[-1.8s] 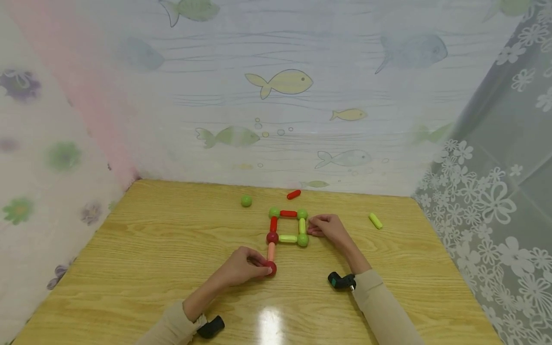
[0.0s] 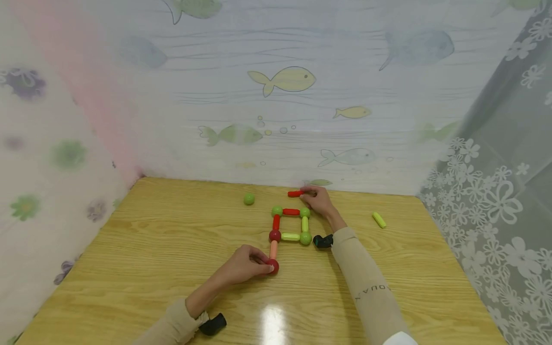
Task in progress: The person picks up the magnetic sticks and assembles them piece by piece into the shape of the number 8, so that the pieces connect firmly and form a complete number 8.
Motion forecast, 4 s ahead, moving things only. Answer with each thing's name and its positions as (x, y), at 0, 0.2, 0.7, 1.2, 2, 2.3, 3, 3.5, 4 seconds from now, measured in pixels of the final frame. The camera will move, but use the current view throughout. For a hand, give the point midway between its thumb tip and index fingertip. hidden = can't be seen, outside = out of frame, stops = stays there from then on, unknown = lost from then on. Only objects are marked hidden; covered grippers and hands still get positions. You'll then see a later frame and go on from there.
red magnetic stick: (296, 194) (296, 194) (305, 195) (316, 204) (295, 257) (290, 268) stops
right hand: (298, 193) (298, 193) (308, 195) (318, 205) (300, 253) (293, 266) (293, 272) stops

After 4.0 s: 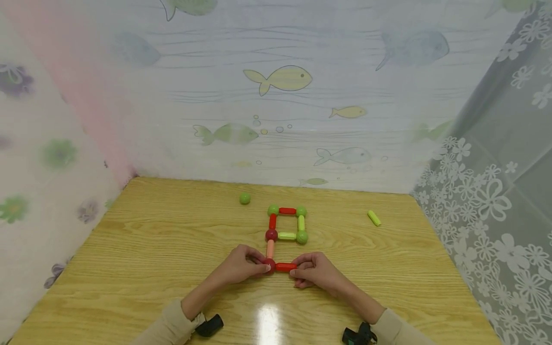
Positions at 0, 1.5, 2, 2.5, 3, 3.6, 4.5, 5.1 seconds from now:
green magnetic ball: (245, 198) (245, 198) (245, 198) (245, 198) (245, 198) (245, 198) (244, 222) (258, 227)
left hand: (266, 266) (266, 265) (266, 265) (254, 251) (237, 210) (243, 196) (242, 221) (255, 227)
right hand: (288, 270) (289, 269) (290, 269) (290, 269) (290, 269) (289, 269) (289, 267) (292, 258)

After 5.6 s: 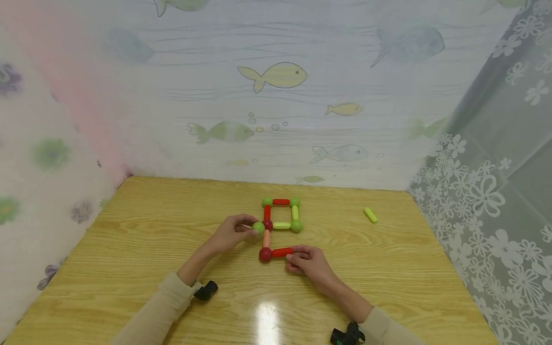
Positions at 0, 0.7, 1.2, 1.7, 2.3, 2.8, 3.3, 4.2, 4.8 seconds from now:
green magnetic ball: (258, 228) (268, 230) (280, 236) (289, 240) (296, 244) (299, 246) stops
left hand: (256, 228) (266, 230) (279, 236) (287, 239) (294, 242) stops

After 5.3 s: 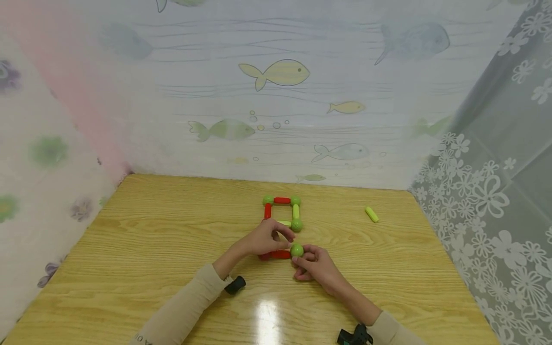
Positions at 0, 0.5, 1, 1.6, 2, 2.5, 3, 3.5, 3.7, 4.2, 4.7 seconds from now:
yellow-green magnetic stick: (372, 215) (372, 215) (372, 215) (372, 215) (372, 215) (372, 215) (372, 215) (372, 215) (371, 215) (370, 214) (363, 223)
left hand: (290, 242) (283, 245) (275, 254) stops
right hand: (290, 255) (291, 256) (290, 256) (291, 255) (291, 256) (296, 254) (347, 226) (383, 214) (378, 212) (371, 214) (362, 226)

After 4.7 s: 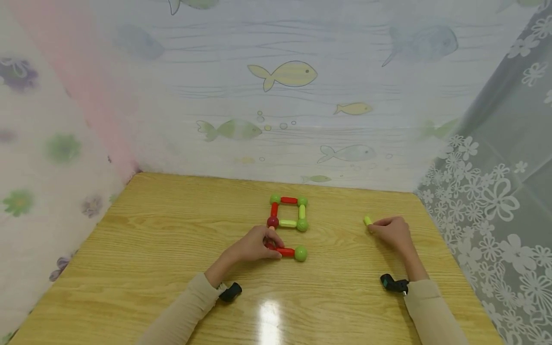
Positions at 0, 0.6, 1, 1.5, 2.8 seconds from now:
yellow-green magnetic stick: (369, 224) (342, 240) (323, 244) (308, 239) (302, 239)
right hand: (368, 227) (339, 245) (320, 244) (307, 240) (301, 238)

